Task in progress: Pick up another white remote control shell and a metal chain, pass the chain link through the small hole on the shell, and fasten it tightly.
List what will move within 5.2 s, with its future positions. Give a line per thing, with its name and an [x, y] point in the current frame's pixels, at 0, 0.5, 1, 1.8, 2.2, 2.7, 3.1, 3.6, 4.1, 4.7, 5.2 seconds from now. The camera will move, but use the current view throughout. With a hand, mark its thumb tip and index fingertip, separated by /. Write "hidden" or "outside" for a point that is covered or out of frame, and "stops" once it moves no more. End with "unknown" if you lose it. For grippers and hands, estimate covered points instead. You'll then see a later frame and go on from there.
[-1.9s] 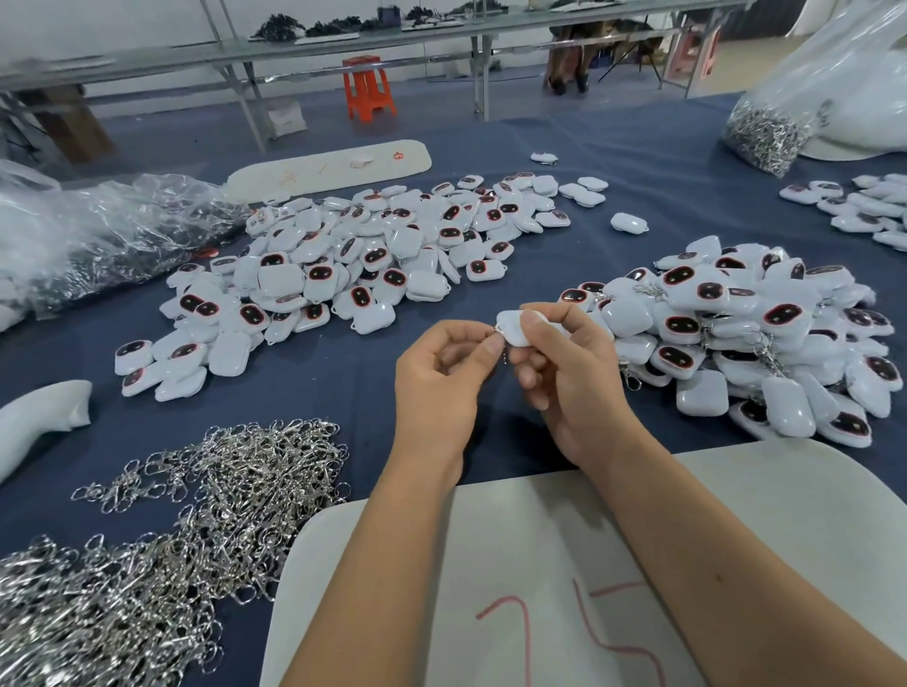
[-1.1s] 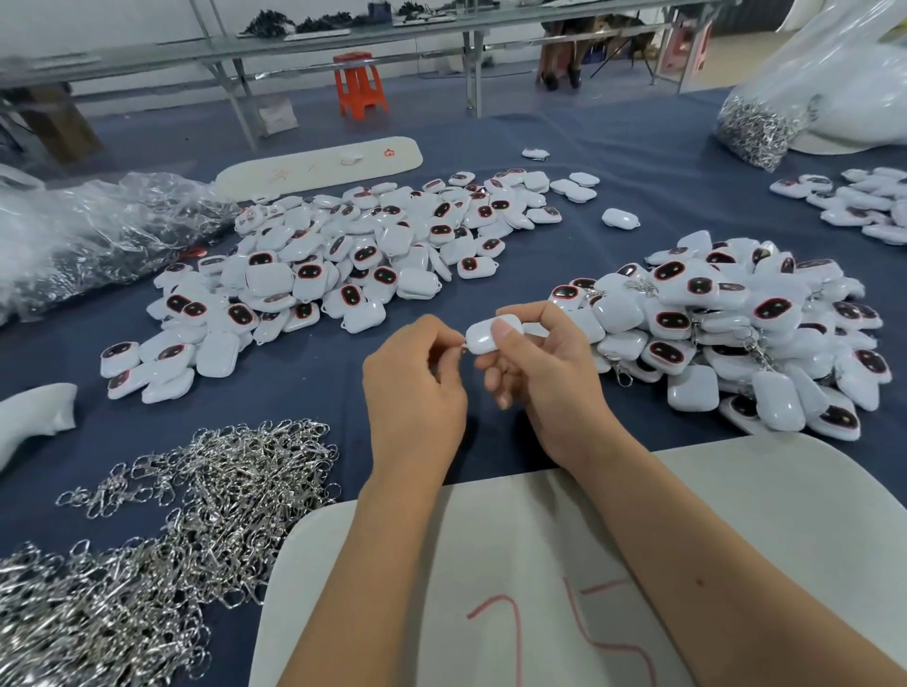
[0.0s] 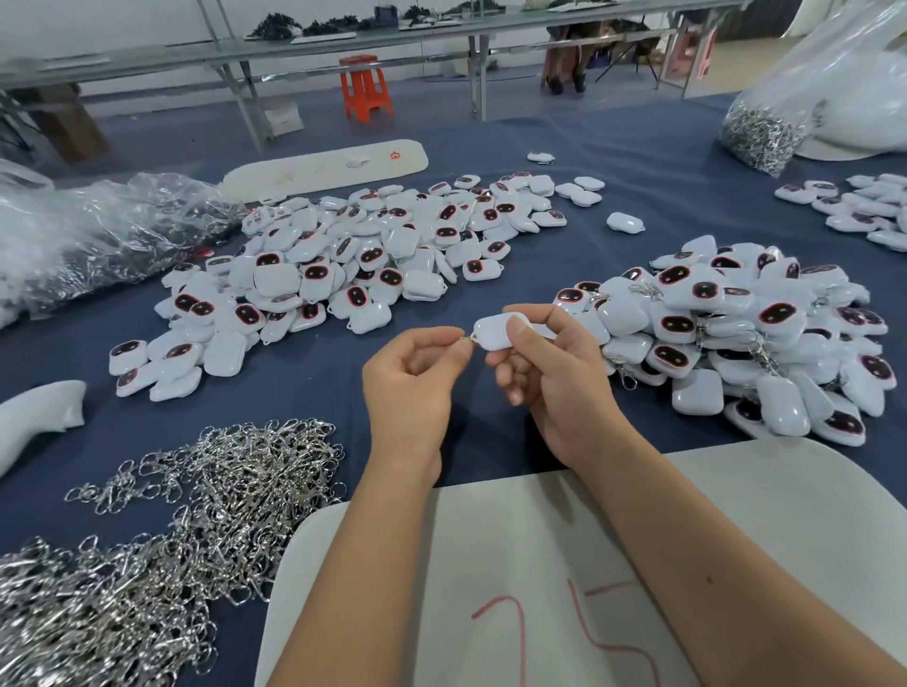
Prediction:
white remote control shell: [500, 331] [497, 330] [497, 338] [474, 358] [501, 328] [495, 331] [498, 334] [501, 337] [509, 334] [550, 299] [550, 299]
metal chain with clasp: [471, 337] [471, 344] [453, 355] [442, 384] [477, 349] [465, 348] [468, 352] [464, 368] [474, 367] hidden hidden
left hand: [465, 346]/[461, 336] [464, 350]/[469, 335] [462, 359]/[475, 349] [448, 390]/[458, 376] [447, 338]/[479, 341] [456, 343]/[465, 341] [448, 353]/[462, 360] [462, 348]/[473, 360] [477, 349]/[483, 366] [456, 320]/[469, 315] [315, 327]/[322, 315]
right hand: [509, 322]/[505, 319] [504, 327]/[499, 318] [511, 321]/[505, 325] [475, 351]/[479, 339] [515, 320]/[503, 313] [510, 323]/[500, 318] [511, 323]/[502, 318] [527, 294]/[511, 340] [533, 289]/[514, 335] [582, 311]/[660, 254] [492, 345]/[477, 315]

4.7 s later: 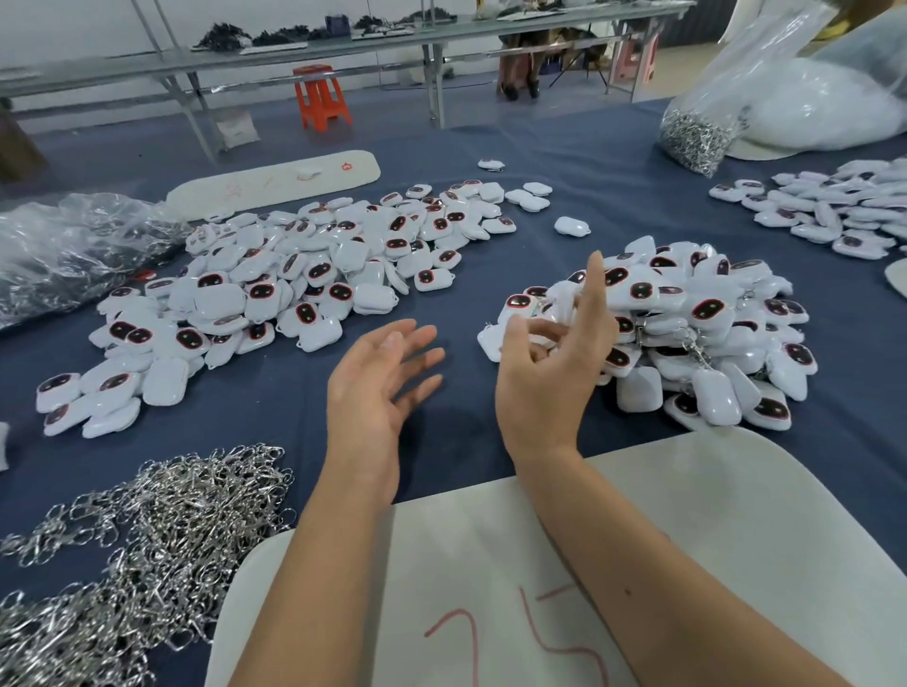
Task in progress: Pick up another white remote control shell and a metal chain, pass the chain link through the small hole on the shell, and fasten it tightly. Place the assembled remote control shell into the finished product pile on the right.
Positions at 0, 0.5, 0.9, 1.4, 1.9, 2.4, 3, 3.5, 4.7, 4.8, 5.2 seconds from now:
white remote control shell: [319, 334] [319, 334] [308, 332] [258, 390] [340, 383] [456, 362] [460, 361] [456, 367] stops
metal chain with clasp: hidden hidden hidden hidden [299, 384] [402, 373] [403, 363] [401, 369] [373, 378] stops
left hand: [400, 334]/[415, 328] [257, 349]/[263, 337] [244, 443]/[246, 422] [247, 442]/[253, 444] [289, 380]/[278, 376] [388, 382]/[395, 373] [380, 373]/[387, 364] [393, 369]/[388, 360] [403, 372]/[409, 380] stops
right hand: [525, 317]/[594, 259] [440, 356]/[422, 328] [317, 393]/[275, 339] [277, 400]/[256, 396] [301, 389]/[304, 406] [417, 366]/[416, 369] [418, 365]/[416, 354] [415, 366]/[406, 355] [419, 366]/[405, 362] [416, 368]/[399, 371] [419, 362]/[405, 377]

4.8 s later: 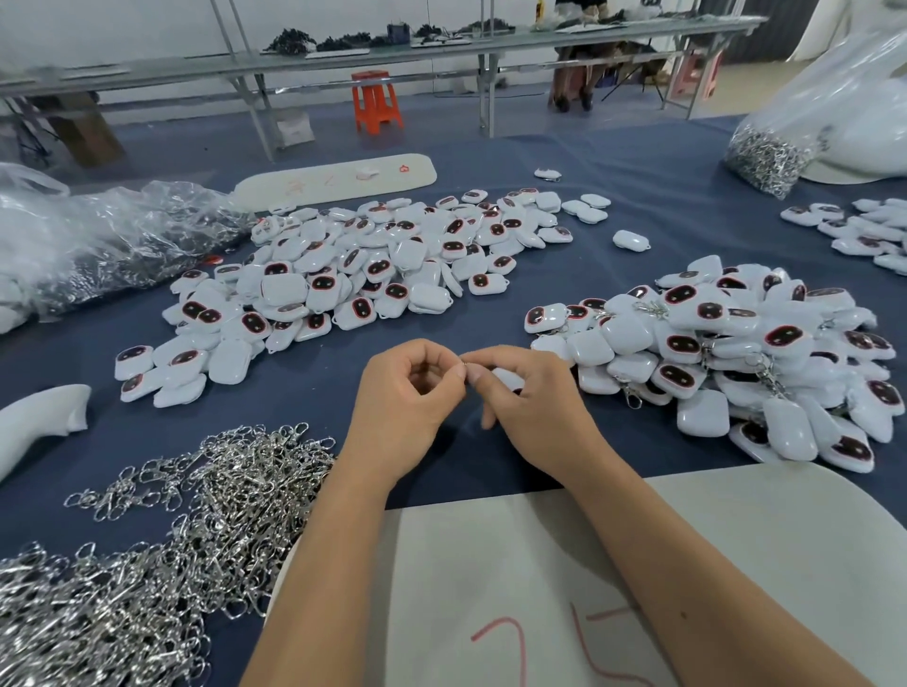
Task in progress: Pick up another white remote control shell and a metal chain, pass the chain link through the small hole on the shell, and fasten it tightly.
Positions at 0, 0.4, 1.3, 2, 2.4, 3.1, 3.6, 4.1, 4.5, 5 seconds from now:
white remote control shell: [507, 378] [510, 374] [518, 366] [519, 369] [526, 362] [530, 361] [530, 363] [527, 367] [524, 362] [508, 358]
metal chain with clasp: [428, 374] [432, 370] [472, 357] [471, 360] [482, 353] [488, 344] [488, 345] [491, 339] [478, 353] [487, 386]
left hand: [460, 370]/[463, 378] [463, 368]/[465, 374] [462, 368]/[468, 370] [460, 366]/[472, 370] [474, 359]/[480, 365] [479, 347]/[489, 351] [479, 350]/[489, 354] [475, 341]/[486, 345] [455, 344]/[469, 350] [460, 373]/[474, 386]
right hand: [472, 370]/[455, 372] [475, 365]/[461, 377] [479, 358]/[472, 365] [485, 360]/[473, 361] [490, 356]/[479, 359] [495, 343]/[482, 346] [492, 344]/[481, 349] [497, 347]/[482, 351] [496, 348]/[488, 338] [511, 340]/[505, 342]

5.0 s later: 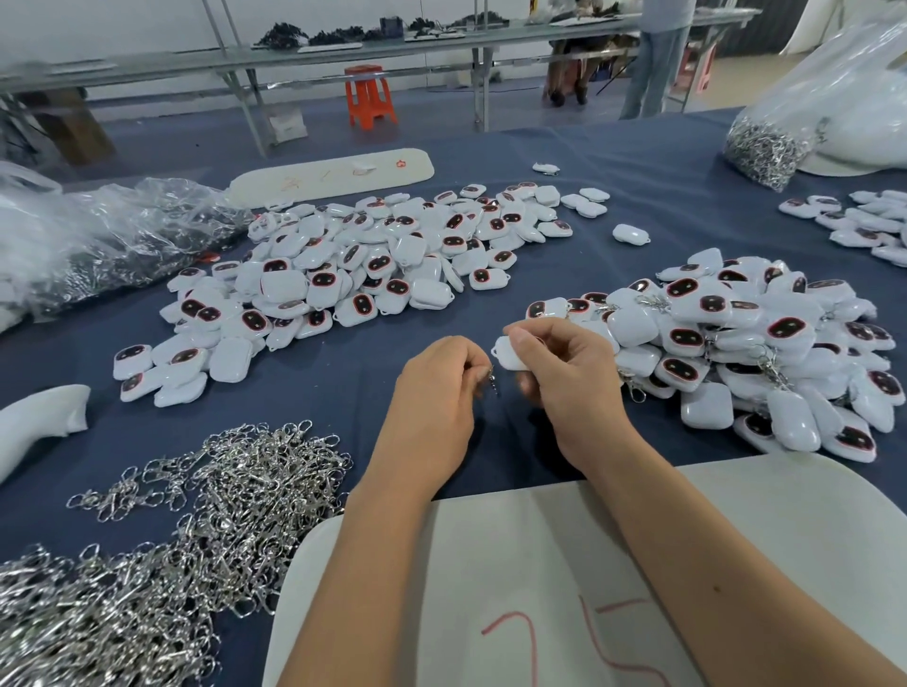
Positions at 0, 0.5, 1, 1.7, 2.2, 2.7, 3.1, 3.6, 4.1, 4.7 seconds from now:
white remote control shell: [512, 353] [520, 362] [520, 375] [511, 367] [516, 360] [518, 370] [509, 345] [508, 349] [506, 335] [502, 345]
metal chain with clasp: [492, 381] [488, 386] [486, 402] [492, 381] [490, 368] [493, 369] [494, 369] [475, 361] [480, 347] [439, 362]
left hand: [465, 369]/[479, 381] [466, 376]/[481, 386] [462, 391]/[483, 389] [482, 362]/[493, 363] [483, 365]/[484, 363] [476, 384]/[487, 390] [483, 357]/[489, 351] [457, 362]/[471, 365] [471, 349]/[477, 342] [456, 355]/[466, 345]
right hand: [515, 334]/[509, 337] [511, 351]/[500, 351] [511, 363]/[502, 368] [507, 355]/[499, 354] [510, 349]/[503, 347] [508, 364]/[499, 362] [510, 332]/[504, 325] [492, 345]/[495, 330] [506, 335]/[498, 317] [490, 349]/[492, 325]

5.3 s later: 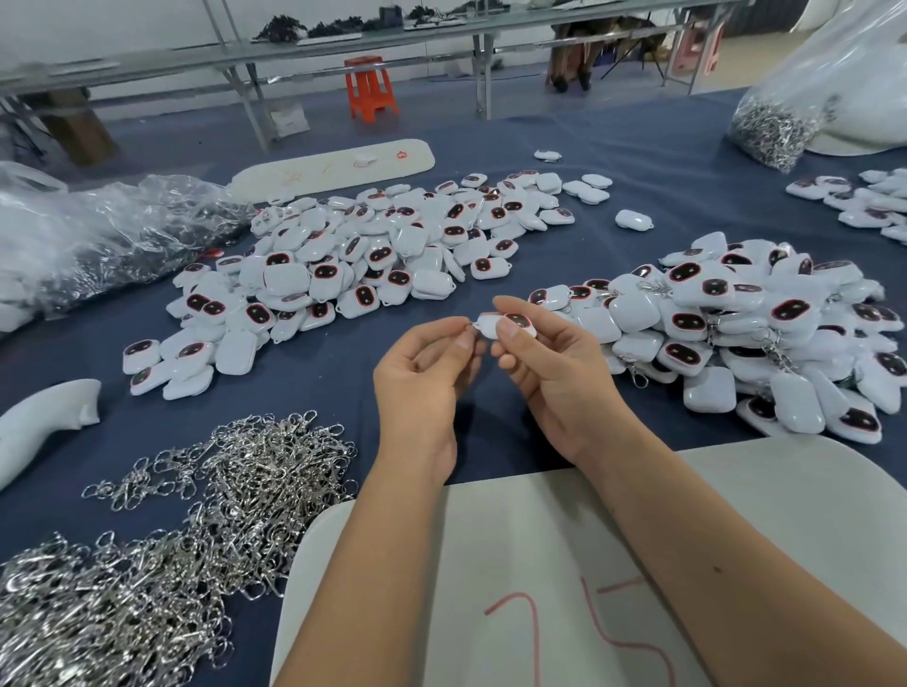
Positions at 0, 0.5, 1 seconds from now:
white remote control shell: [505, 326] [509, 326] [544, 308]
metal chain with clasp: [473, 330] [445, 345] [502, 332]
left hand: [469, 342]/[468, 326] [460, 339]/[472, 339] [483, 345]/[489, 323]
right hand: [500, 328]/[493, 305] [500, 329]/[500, 305] [528, 308]/[550, 295]

